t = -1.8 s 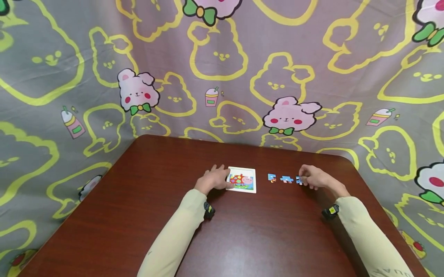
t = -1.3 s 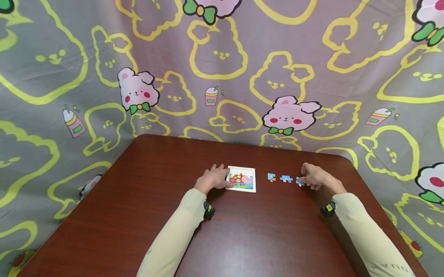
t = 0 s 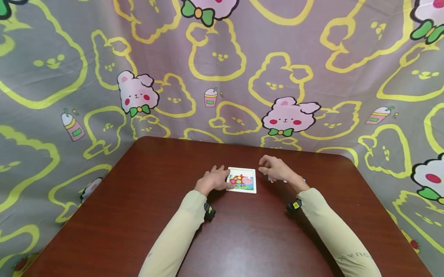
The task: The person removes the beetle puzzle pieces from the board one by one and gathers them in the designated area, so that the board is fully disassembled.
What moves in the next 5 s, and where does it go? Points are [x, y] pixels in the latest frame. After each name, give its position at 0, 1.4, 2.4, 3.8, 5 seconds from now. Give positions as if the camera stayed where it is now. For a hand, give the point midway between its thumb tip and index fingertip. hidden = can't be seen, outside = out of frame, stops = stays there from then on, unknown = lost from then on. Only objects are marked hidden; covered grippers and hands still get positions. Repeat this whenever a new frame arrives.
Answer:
red and yellow spotted edge puzzle piece: [234, 180] [233, 181] [235, 179] [244, 178] [273, 187]
right hand: [260, 168] [235, 179] [235, 179] [243, 177] [274, 185]

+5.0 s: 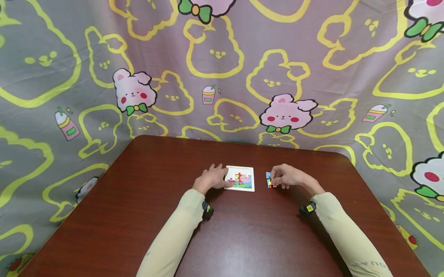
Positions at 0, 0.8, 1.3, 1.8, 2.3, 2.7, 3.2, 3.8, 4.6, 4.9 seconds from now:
red and yellow spotted center puzzle piece: [239, 178] [239, 178] [239, 178] [239, 178] [239, 178] [239, 177] [239, 177] [239, 176] [245, 176] [252, 175]
right hand: [272, 182] [271, 182] [253, 174] [244, 174] [241, 177] [241, 178] [241, 179] [240, 177] [247, 175] [254, 174]

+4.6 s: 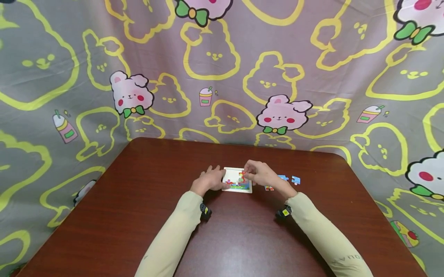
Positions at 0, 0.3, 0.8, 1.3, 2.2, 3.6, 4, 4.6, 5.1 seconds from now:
red and yellow spotted center puzzle piece: [242, 176] [249, 175] [260, 176] [270, 181] [282, 187] stops
right hand: [244, 175] [251, 174] [262, 175] [273, 179] [284, 186] [257, 177] [251, 177] [247, 182] [246, 180]

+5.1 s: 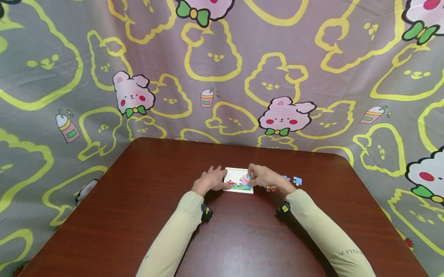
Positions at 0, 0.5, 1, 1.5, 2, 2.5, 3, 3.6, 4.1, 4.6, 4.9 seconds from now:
pink beetle face puzzle piece: [245, 180] [245, 180] [245, 180] [257, 181] [270, 180] [283, 182] [295, 190] stops
right hand: [248, 181] [248, 180] [246, 181] [257, 183] [272, 182] [285, 184] [297, 190] [299, 189] [282, 185] [259, 180] [251, 177]

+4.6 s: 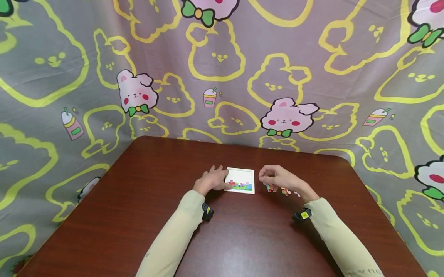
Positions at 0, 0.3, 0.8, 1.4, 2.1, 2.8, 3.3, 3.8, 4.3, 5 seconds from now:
red, green and blue corner puzzle piece: [232, 184] [232, 184] [232, 184] [232, 184] [232, 183] [233, 182] [234, 183] [240, 181] [252, 187] [272, 198]
right hand: [260, 180] [253, 178] [240, 179] [234, 185] [235, 186] [236, 184] [235, 183] [242, 180] [254, 185] [273, 196]

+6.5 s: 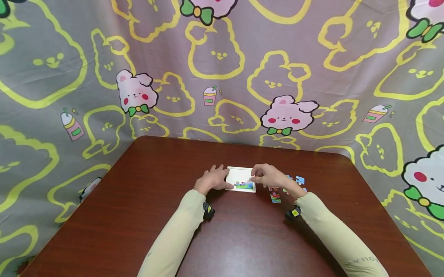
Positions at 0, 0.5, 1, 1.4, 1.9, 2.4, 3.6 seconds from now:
green grass edge puzzle piece: [241, 185] [241, 185] [241, 185] [239, 185] [240, 184] [246, 183] [279, 192]
right hand: [252, 180] [243, 181] [242, 184] [243, 186] [243, 184] [248, 180] [281, 190]

